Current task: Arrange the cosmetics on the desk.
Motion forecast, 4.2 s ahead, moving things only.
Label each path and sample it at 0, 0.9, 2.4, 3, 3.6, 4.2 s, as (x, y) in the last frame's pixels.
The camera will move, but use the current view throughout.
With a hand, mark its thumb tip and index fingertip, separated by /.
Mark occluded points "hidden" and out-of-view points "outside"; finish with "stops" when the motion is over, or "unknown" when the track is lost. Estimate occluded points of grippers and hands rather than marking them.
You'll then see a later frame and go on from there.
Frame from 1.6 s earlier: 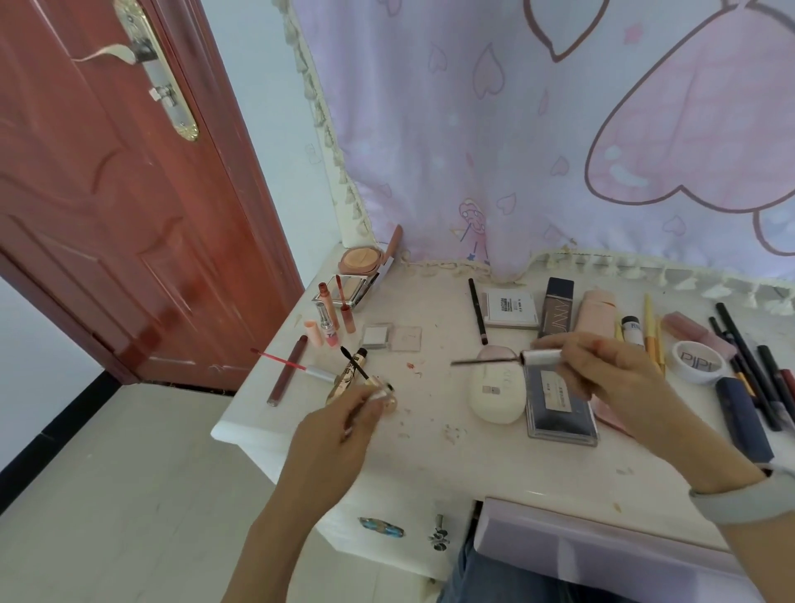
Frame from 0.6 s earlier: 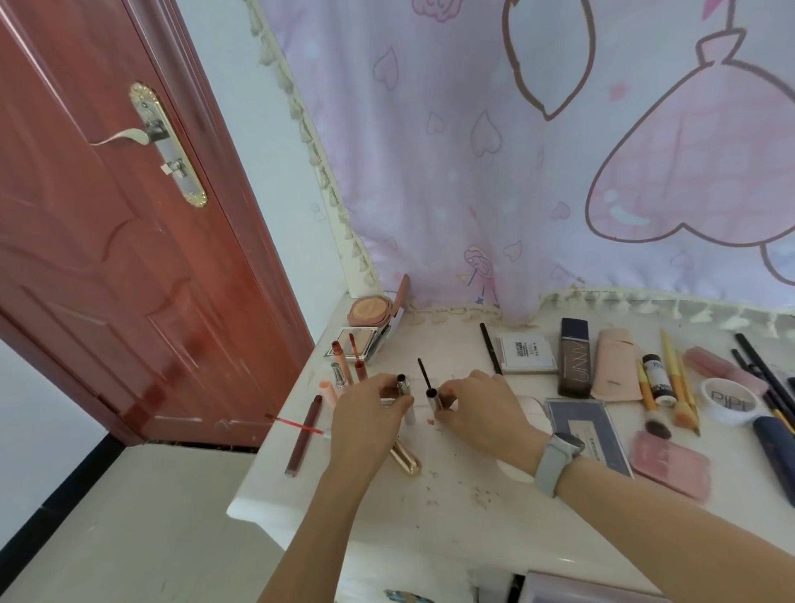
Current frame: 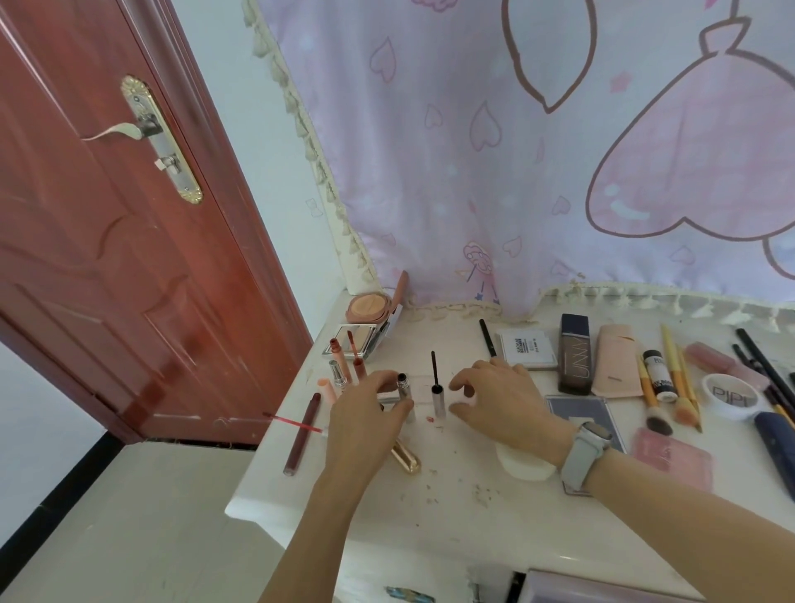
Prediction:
black eyeliner pencil: (488, 341) (524, 342) (539, 454) (519, 420) (466, 457) (443, 448)
black eyeliner cap: hidden hidden (502, 492) (452, 486) (435, 455) (425, 451)
left hand: (409, 392)/(400, 365) (448, 415)/(453, 396) (519, 470)/(548, 480) (471, 483)/(457, 424) (442, 446)/(436, 454) (484, 485)/(468, 474)
right hand: (446, 391)/(444, 370) (578, 315)/(570, 311) (560, 414)/(555, 421) (567, 384)/(557, 381) (476, 508)/(482, 493) (512, 478)/(509, 435)

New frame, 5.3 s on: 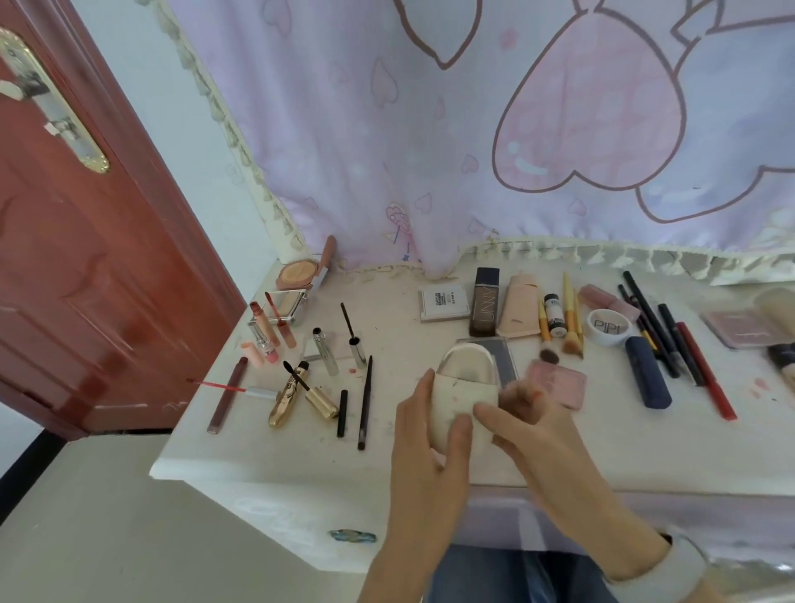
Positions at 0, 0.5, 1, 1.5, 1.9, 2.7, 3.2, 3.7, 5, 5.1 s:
white oval squeeze bottle: (462, 410) (544, 467) (501, 446) (460, 358) (358, 234) (357, 252) (353, 262) stops
clear pinkish bottle cap: (467, 363) (580, 449) (547, 434) (518, 331) (477, 227) (384, 266) (380, 274) stops
white eyeshadow palette: (443, 301) (443, 301) (443, 301) (443, 301) (443, 301) (443, 301) (443, 301) (443, 301) (433, 255) (444, 262)
left hand: (474, 414)/(449, 366) (588, 506)/(546, 433) (469, 400)/(477, 425) (483, 322)/(458, 357) (361, 229)/(364, 229) (370, 257)/(346, 248) (364, 283)/(352, 246) (357, 272)/(357, 243) (367, 261)/(363, 245) (412, 294)/(391, 260)
right hand: (471, 409)/(484, 392) (556, 412)/(540, 431) (562, 430)/(558, 416) (509, 352)/(495, 327) (471, 226)/(467, 202) (380, 270)/(393, 262) (371, 283)/(379, 253) (377, 284)/(379, 266) (431, 233)/(423, 221) (454, 248)/(441, 241)

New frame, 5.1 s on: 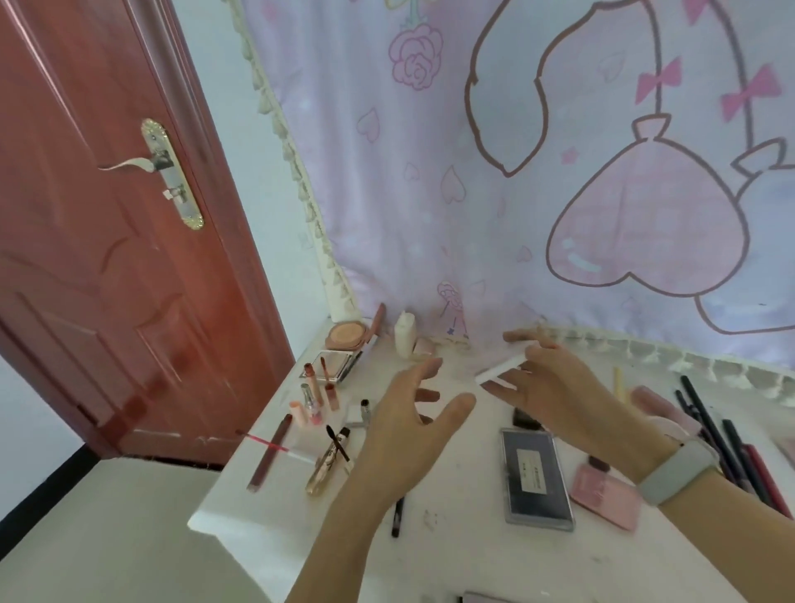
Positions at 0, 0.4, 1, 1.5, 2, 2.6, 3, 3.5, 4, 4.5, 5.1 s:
white eyeshadow palette: (503, 367) (514, 455) (501, 473) (505, 456) (457, 342) (416, 367) (411, 372) (421, 370) stops
brown foundation bottle: (527, 419) (527, 419) (527, 419) (527, 419) (527, 419) (527, 419) (527, 419) (527, 419) (528, 406) (535, 380) (541, 405)
black square foundation cap: (534, 363) (534, 363) (534, 363) (534, 363) (534, 363) (534, 363) (534, 363) (531, 363) (528, 362) (559, 348) (559, 382)
left hand: (467, 389)/(447, 350) (531, 488)/(481, 403) (539, 507)/(506, 416) (534, 484)/(510, 394) (454, 370)/(438, 303) (405, 358)/(403, 357) (408, 352)/(403, 355) (446, 328)/(451, 317) (486, 423)/(492, 398) (500, 417)/(482, 389) (572, 400)/(542, 374)
right hand: (513, 352)/(496, 337) (547, 484)/(518, 432) (500, 462)/(478, 443) (507, 444)/(486, 426) (525, 343)/(516, 333) (467, 364)/(462, 360) (456, 365)/(455, 367) (488, 339)/(484, 338) (513, 368)/(526, 351) (548, 344)/(551, 324) (541, 364)/(544, 365)

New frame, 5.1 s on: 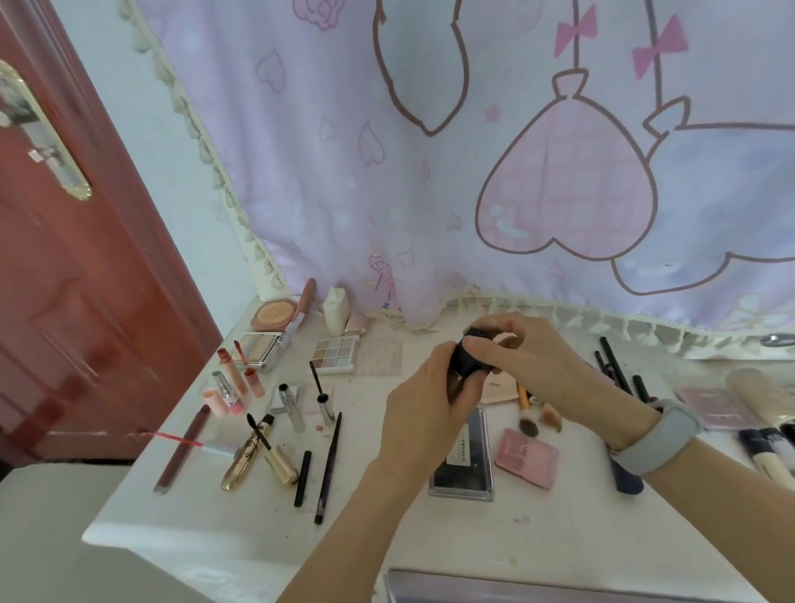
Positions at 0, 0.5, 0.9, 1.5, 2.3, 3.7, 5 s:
brown foundation bottle: (458, 377) (419, 355) (417, 292) (417, 290) (419, 303) stops
black square foundation cap: (472, 352) (537, 277) (476, 312) (438, 311) stops
peach cosmetic tube: (499, 389) (499, 389) (499, 389) (499, 389) (499, 379) (439, 369) (426, 366)
peach tube cap: (500, 340) (500, 340) hidden hidden hidden (475, 344) (463, 356)
left hand: (489, 369)/(464, 344) (429, 321)/(424, 321) (427, 299)/(422, 273) (432, 291)/(411, 274) (420, 368)/(421, 344) (428, 380)/(420, 383) (417, 369)/(404, 352)
right hand: (458, 334)/(460, 336) (540, 265)/(536, 266) (469, 312)/(467, 301) (440, 318)/(442, 301) (477, 362)/(476, 321) (473, 326)/(470, 324) (464, 350)/(458, 333)

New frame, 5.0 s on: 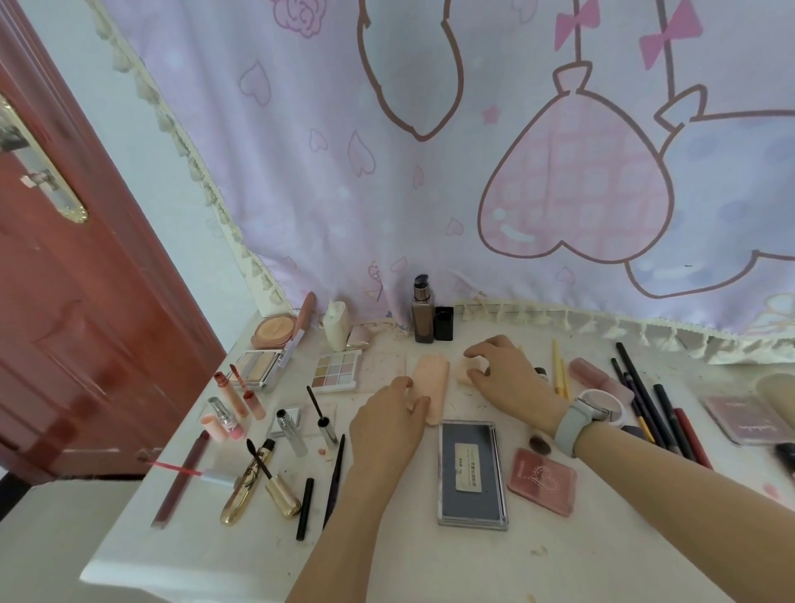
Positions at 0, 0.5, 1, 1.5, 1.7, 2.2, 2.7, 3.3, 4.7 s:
peach cosmetic tube: (430, 387) (432, 377) (432, 373) (438, 376) (441, 376) (457, 358) (445, 355) stops
peach tube cap: (471, 369) (469, 364) (452, 353) (471, 355) (476, 356) (486, 365) (447, 365) stops
dark rectangular powder compact: (471, 474) (471, 474) (471, 474) (471, 474) (471, 474) (471, 474) (471, 474) (468, 467) (446, 434)
left hand: (422, 386)/(408, 367) (435, 389)/(427, 365) (435, 400)/(429, 382) (427, 401)/(431, 382) (417, 402)/(433, 381) (433, 367)/(442, 354) (408, 403)/(420, 376) (419, 432)/(422, 411) (425, 389)/(424, 383)
right hand: (471, 363)/(464, 344) (460, 368)/(459, 357) (451, 354)/(445, 330) (463, 357)/(461, 334) (477, 357)/(471, 334) (491, 366)/(476, 351) (451, 363)/(441, 348) (459, 537)/(435, 429) (455, 408)/(438, 406)

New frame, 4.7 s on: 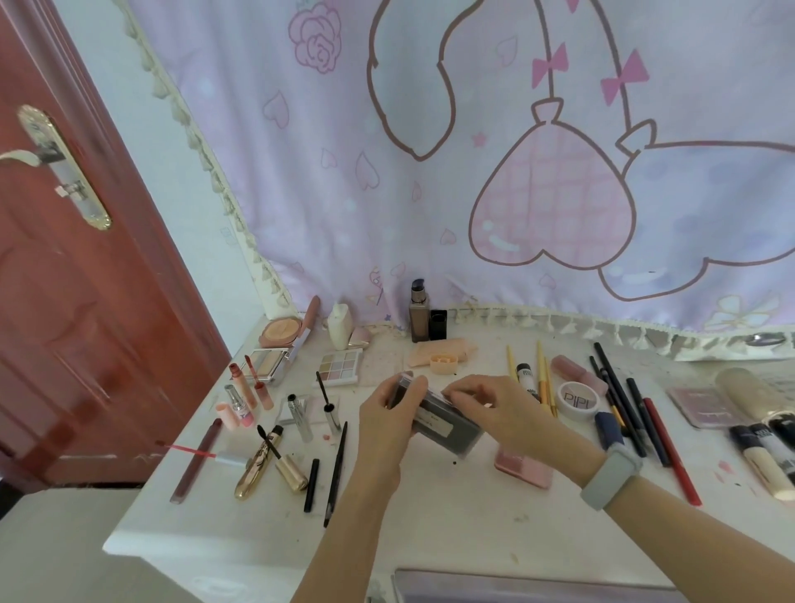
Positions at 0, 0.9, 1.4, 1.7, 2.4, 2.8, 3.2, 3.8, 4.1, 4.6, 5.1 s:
dark rectangular powder compact: (440, 419) (454, 430) (432, 423) (414, 423) (394, 422) stops
pink blush compact: (523, 466) (523, 466) (523, 466) (523, 466) (523, 466) (510, 456) (524, 476) (510, 482) (502, 478) (475, 482) (408, 500)
left hand: (421, 375)/(420, 372) (434, 382)/(439, 374) (405, 399)/(380, 379) (430, 433)/(410, 406) (387, 446)/(390, 410) (462, 509)/(470, 494) (500, 492)/(499, 468) (531, 511)/(513, 460) (523, 510)/(504, 460) (492, 511)/(470, 455) (388, 510)/(379, 469)
right hand: (447, 392)/(433, 391) (453, 408)/(449, 419) (444, 389)/(455, 403) (438, 389)/(446, 404) (422, 390)/(420, 396) (507, 445)/(504, 435) (525, 499)/(520, 469) (520, 485)/(509, 466) (491, 470)/(496, 467) (506, 467)/(501, 470) (459, 470)/(452, 473)

